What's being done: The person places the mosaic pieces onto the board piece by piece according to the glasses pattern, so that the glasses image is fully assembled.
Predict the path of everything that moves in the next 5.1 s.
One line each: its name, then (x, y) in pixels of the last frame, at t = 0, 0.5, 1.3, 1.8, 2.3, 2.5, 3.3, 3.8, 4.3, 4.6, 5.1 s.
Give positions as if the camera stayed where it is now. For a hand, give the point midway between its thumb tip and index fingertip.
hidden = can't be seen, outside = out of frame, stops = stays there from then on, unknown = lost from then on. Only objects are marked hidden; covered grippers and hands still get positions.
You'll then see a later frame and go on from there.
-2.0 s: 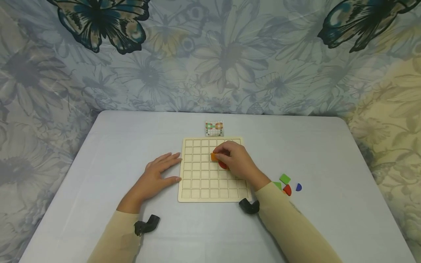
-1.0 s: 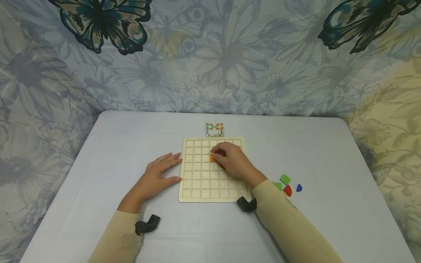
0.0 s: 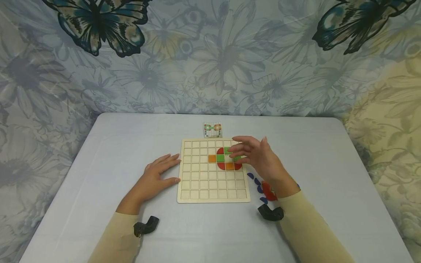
green square tile: (282, 179) (282, 179) (282, 180) (284, 176) (286, 173) (286, 171) (245, 168) (213, 161) (204, 157) stops
right hand: (251, 138) (286, 145) (287, 170) (289, 175) (289, 175) (288, 172) (251, 167) (219, 160) (209, 156) (209, 157) (206, 151)

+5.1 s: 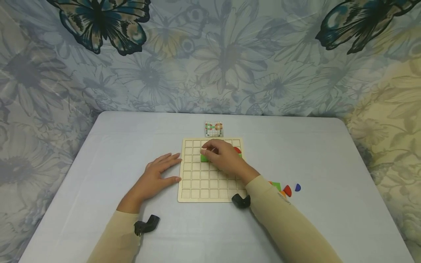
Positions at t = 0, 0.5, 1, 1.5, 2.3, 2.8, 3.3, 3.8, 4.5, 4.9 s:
green square tile: (276, 186) (276, 186) (276, 186) (276, 186) (277, 183) (273, 172) (272, 172) (270, 173) (239, 165) (213, 157)
right hand: (207, 151) (231, 135) (266, 138) (291, 153) (279, 180) (277, 172) (277, 171) (277, 174) (246, 163) (219, 155)

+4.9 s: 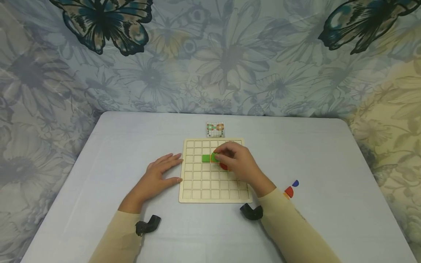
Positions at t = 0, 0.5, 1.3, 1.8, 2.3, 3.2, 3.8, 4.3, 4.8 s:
green square tile: (214, 158) (195, 155) (189, 158) stops
right hand: (220, 156) (201, 152) (194, 155) (193, 151) (194, 143) (255, 136) (288, 154) (276, 180) (273, 182)

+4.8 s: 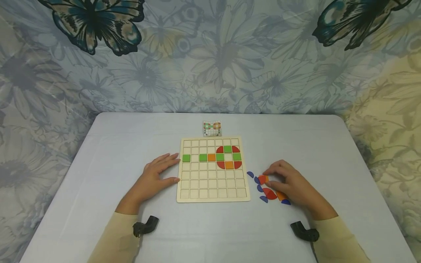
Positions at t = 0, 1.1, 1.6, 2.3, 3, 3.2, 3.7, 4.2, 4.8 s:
orange square tile: (264, 179) (264, 167) (234, 158) (199, 148) (195, 150) stops
right hand: (270, 180) (269, 165) (240, 157) (205, 147) (200, 148) (200, 147) (199, 142) (214, 132) (257, 136)

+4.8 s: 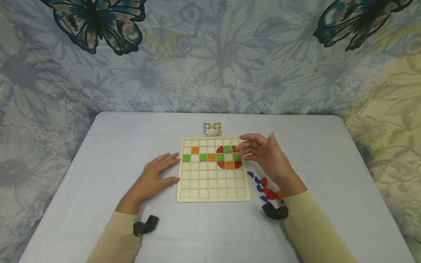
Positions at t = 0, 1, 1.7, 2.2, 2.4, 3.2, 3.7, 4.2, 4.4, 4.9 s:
red quarter-circle tile: (264, 182) (264, 182) (261, 179) (253, 182) (253, 181) (252, 178) (256, 173) (255, 164) (248, 161) (222, 151)
right hand: (258, 136) (287, 157) (268, 181) (261, 180) (258, 180) (256, 180) (257, 176) (257, 166) (251, 159) (227, 149)

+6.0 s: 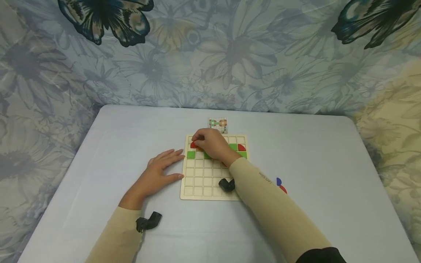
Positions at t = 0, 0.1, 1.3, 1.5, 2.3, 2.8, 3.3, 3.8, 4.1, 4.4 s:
right hand: (198, 143) (198, 143) (197, 133) (207, 129) (265, 140) (284, 159) (276, 186) stops

